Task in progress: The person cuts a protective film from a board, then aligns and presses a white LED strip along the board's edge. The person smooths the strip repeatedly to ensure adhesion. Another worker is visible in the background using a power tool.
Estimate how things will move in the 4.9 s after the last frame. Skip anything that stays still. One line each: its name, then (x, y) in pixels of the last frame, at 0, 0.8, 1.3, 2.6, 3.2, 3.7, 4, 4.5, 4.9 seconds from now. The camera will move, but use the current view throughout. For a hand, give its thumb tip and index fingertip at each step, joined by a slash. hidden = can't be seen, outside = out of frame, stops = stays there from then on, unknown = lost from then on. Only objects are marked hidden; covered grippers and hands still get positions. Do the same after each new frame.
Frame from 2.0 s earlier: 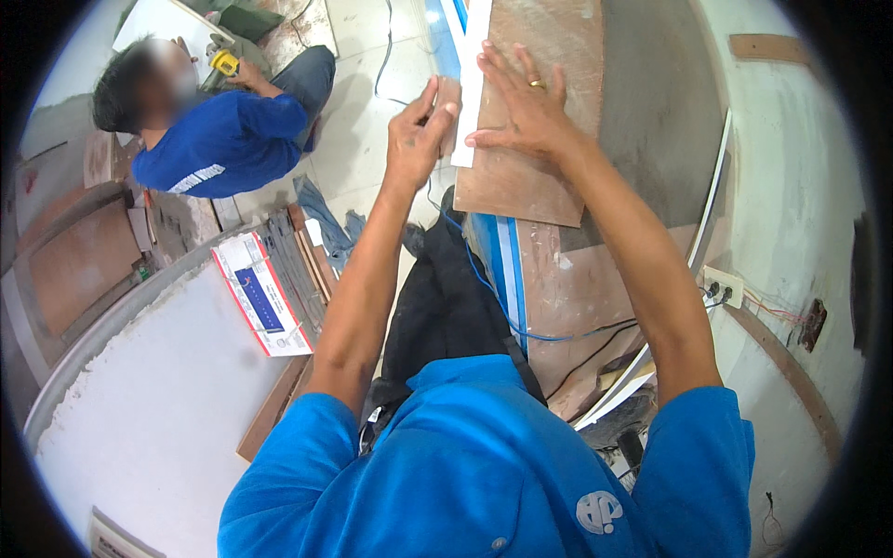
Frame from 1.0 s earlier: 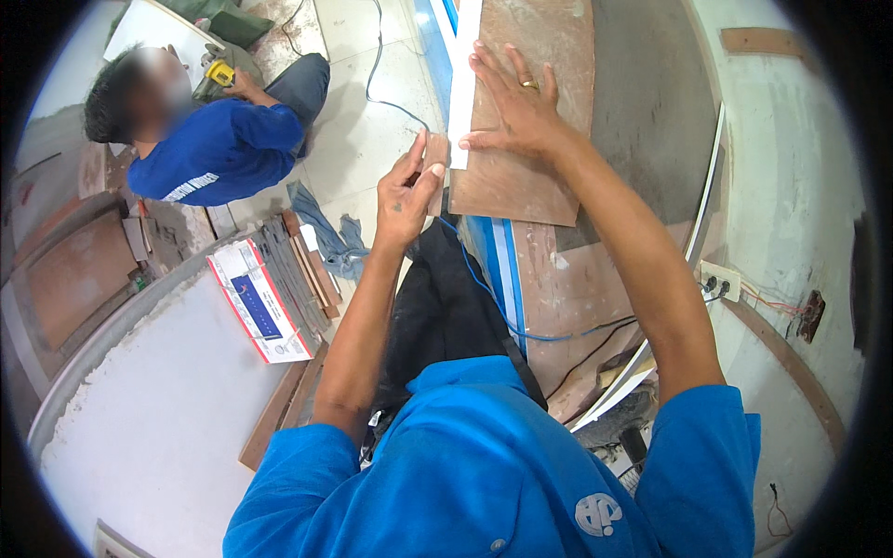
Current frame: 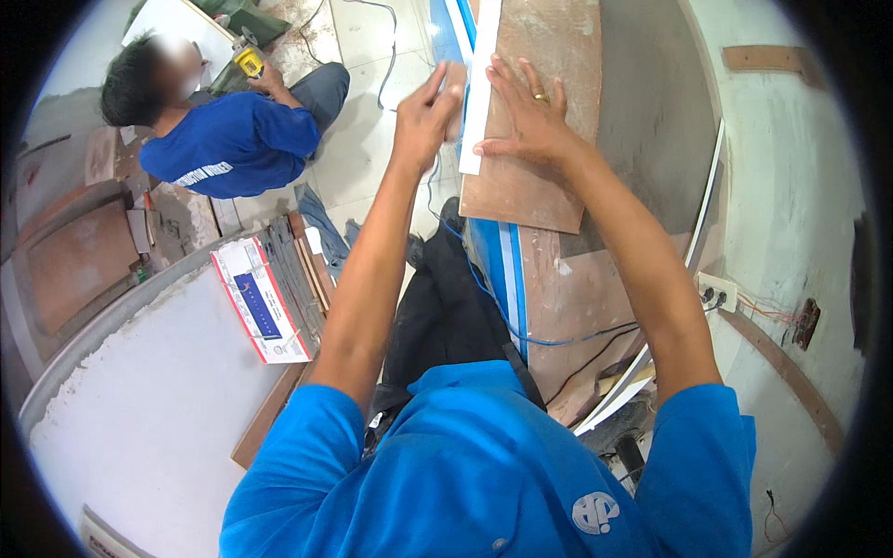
small wooden hand plane: (453, 98) (454, 178) (464, 199) (457, 176) (454, 182) (456, 163) (434, 104) (431, 200) (453, 151)
long white edging strip: hidden (489, 47) (492, 40) (486, 79) (483, 80) (482, 77) (481, 76) (480, 84) (478, 82)
left hand: (459, 98)/(441, 77) (457, 170)/(462, 155) (472, 201)/(468, 179) (461, 166)/(440, 141) (459, 178)/(439, 150) (465, 148)/(443, 126) (439, 99)/(437, 88) (440, 196)/(430, 175) (458, 140)/(440, 121)

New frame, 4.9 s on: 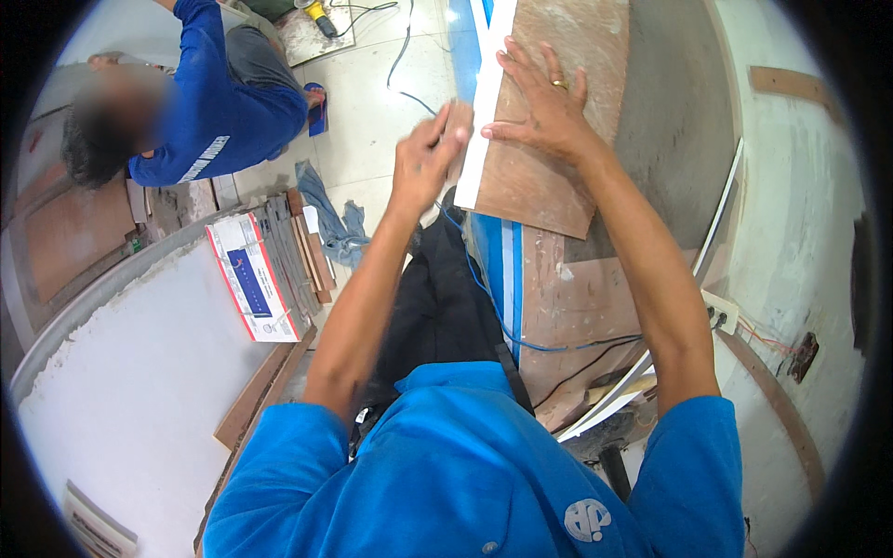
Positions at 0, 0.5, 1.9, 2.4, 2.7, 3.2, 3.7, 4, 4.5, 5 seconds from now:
small wooden hand plane: (458, 139) (461, 102) (455, 168) (461, 137) (451, 146) (431, 131) (454, 157) (465, 61) (458, 74) (461, 129)
left hand: (464, 129)/(446, 107) (469, 97)/(450, 79) (461, 152)/(444, 128) (468, 123)/(446, 100) (461, 136)/(443, 114) (442, 122)/(427, 105) (462, 152)/(445, 124) (470, 61)/(453, 48) (466, 74)/(447, 58) (469, 120)/(447, 98)

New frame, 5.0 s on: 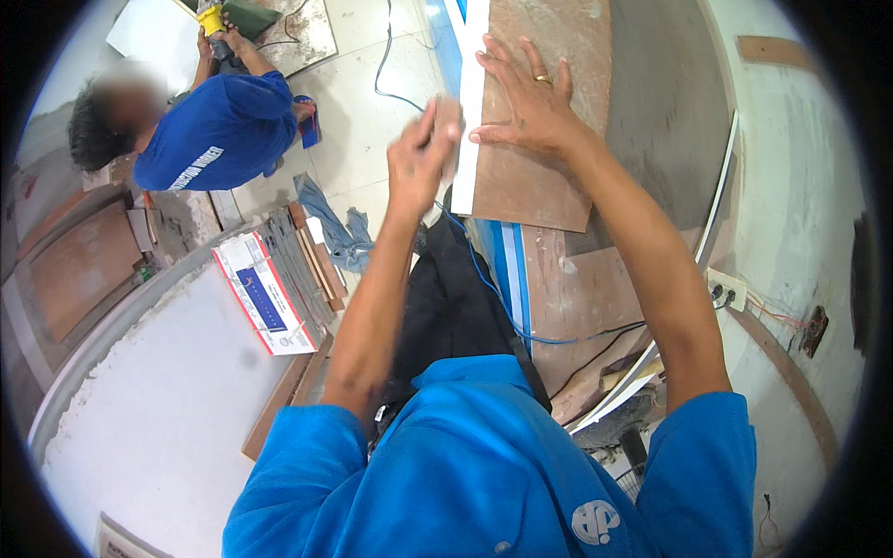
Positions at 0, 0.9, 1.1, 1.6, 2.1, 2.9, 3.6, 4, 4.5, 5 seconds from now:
small wooden hand plane: (448, 135) (468, 221) (472, 251) (426, 259) (448, 182) (446, 75) (432, 101) (446, 186) (437, 170) (445, 73)
long white edging strip: (469, 58) (474, 49) (478, 57) (476, 88) (473, 96) (466, 93) (473, 91) (473, 97) (474, 99) (470, 92)
left hand: (455, 127)/(431, 105) (485, 242)/(464, 203) (485, 268)/(470, 231) (439, 257)/(431, 225) (457, 178)/(433, 150) (451, 81)/(433, 67) (439, 100)/(418, 83) (452, 182)/(429, 152) (436, 161)/(427, 136) (439, 72)/(423, 54)

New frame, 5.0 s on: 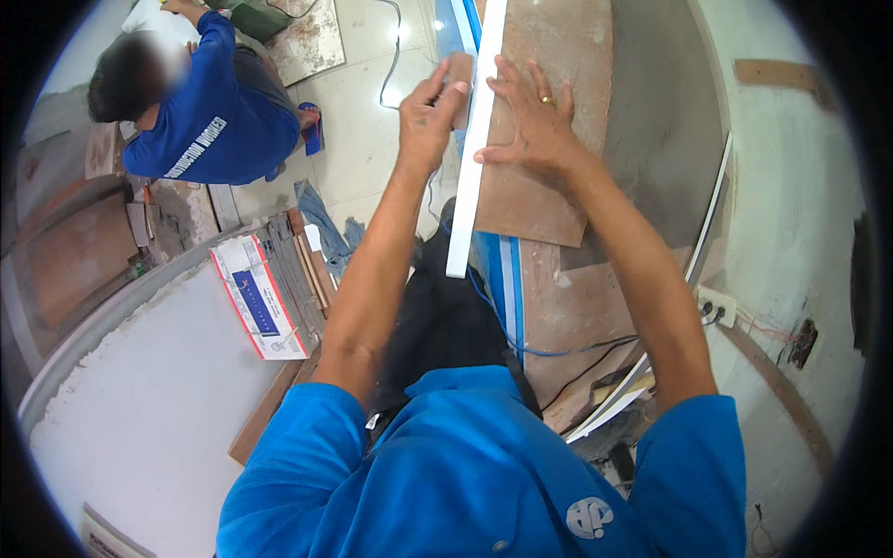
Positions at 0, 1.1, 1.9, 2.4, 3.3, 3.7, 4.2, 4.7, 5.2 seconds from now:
small wooden hand plane: (459, 89) (468, 66) (349, 291) (387, 269) (474, 42) (464, 117) (467, 84) (464, 74) (463, 81)
long white edging strip: (481, 109) (482, 90) (487, 108) (489, 80) (483, 94) (482, 108) stops
left hand: (454, 88)/(439, 70) (473, 59)/(457, 48) (346, 334)/(341, 266) (367, 278)/(389, 235) (476, 15)/(453, 2) (473, 91)/(455, 88) (471, 62)/(458, 63) stops
right hand: (482, 160)/(491, 81) (480, 168)/(491, 82) (496, 167)/(470, 120) (488, 148)/(485, 78) (486, 146)/(497, 61) (485, 141)/(492, 59) stops

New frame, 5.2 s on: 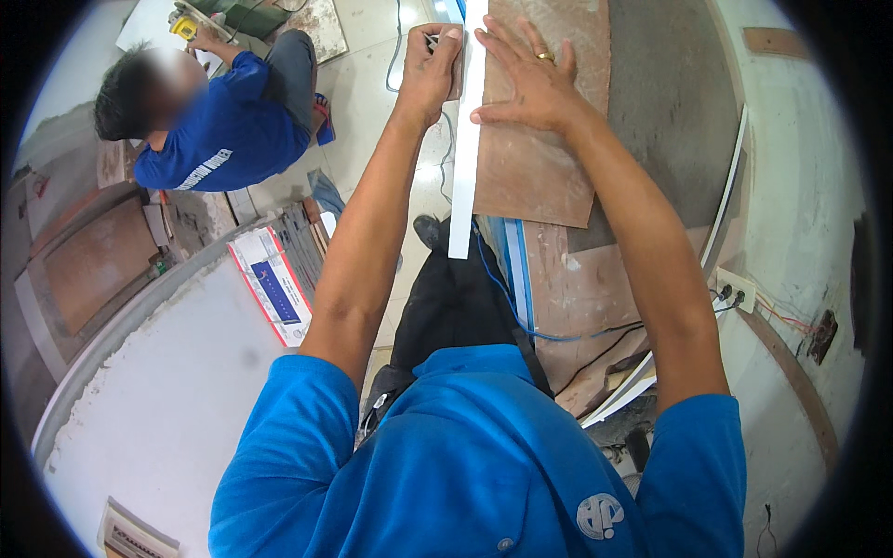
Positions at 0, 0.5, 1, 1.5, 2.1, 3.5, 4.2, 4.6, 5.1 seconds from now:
small wooden hand plane: (453, 63) (428, 158) (453, 85) (447, 192) (445, 179) (422, 188) (433, 326) (433, 361) (440, 71)
long white edging strip: (472, 91) (477, 87) (476, 80) (481, 84) (478, 87) (475, 82) (476, 85) (475, 111) (470, 108)
left hand: (455, 40)/(446, 42) (422, 127)/(428, 123) (458, 49)/(457, 51) (456, 148)/(445, 143) (454, 137)/(446, 135) (424, 161)/(431, 158) (448, 321)/(444, 299) (447, 357)/(443, 335) (443, 51)/(417, 38)
right hand: (479, 123)/(476, 37) (487, 121)/(487, 39) (476, 156)/(484, 65) (476, 141)/(489, 50) (473, 143)/(487, 51) (473, 137)/(485, 49) (476, 104)/(485, 52) (482, 97)/(493, 43) (476, 118)/(490, 42)

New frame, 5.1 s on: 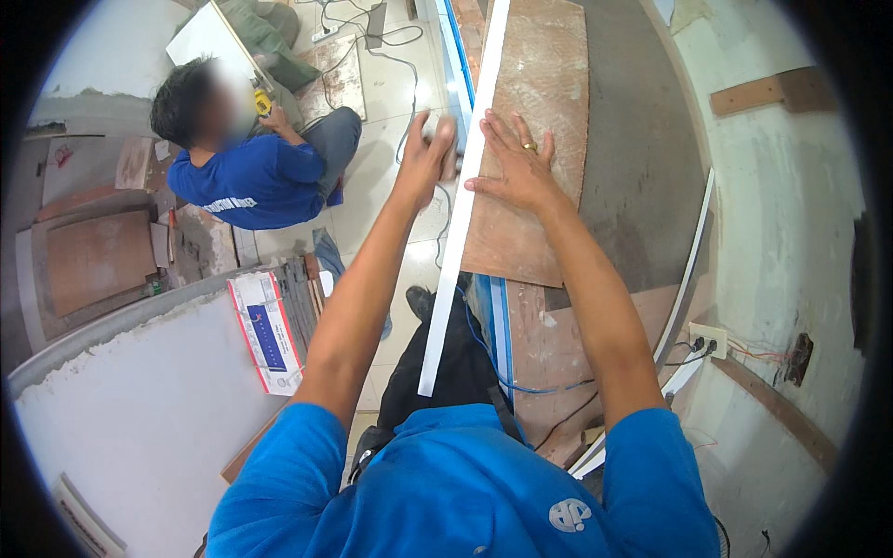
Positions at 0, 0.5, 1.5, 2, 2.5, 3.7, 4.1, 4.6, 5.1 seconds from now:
small wooden hand plane: (446, 148) (452, 179) (405, 296) (424, 316) (422, 289) (414, 265) (412, 263) (409, 259) (399, 275)
long white edging strip: (467, 181) (469, 185) (466, 177) (453, 157) (468, 169) (503, 160) (499, 158) (499, 144) (472, 175)
black electric desk fan: hidden hidden hidden outside outside (619, 557) (626, 553) (635, 556) (652, 553)
left hand: (451, 130)/(430, 118) (458, 155)/(443, 141) (405, 277)/(410, 261) (427, 298)/(432, 272) (433, 272)/(439, 252) (426, 247)/(438, 238) (424, 244)/(435, 237) (418, 243)/(429, 235) (418, 256)/(428, 244)
right hand: (471, 190)/(488, 125) (470, 188)/(487, 127) (470, 191)/(486, 127) (446, 167)/(462, 104) (453, 188)/(483, 147) (615, 476)/(617, 484) (624, 474)/(618, 482) (605, 473)/(603, 492) (517, 357)/(528, 347)

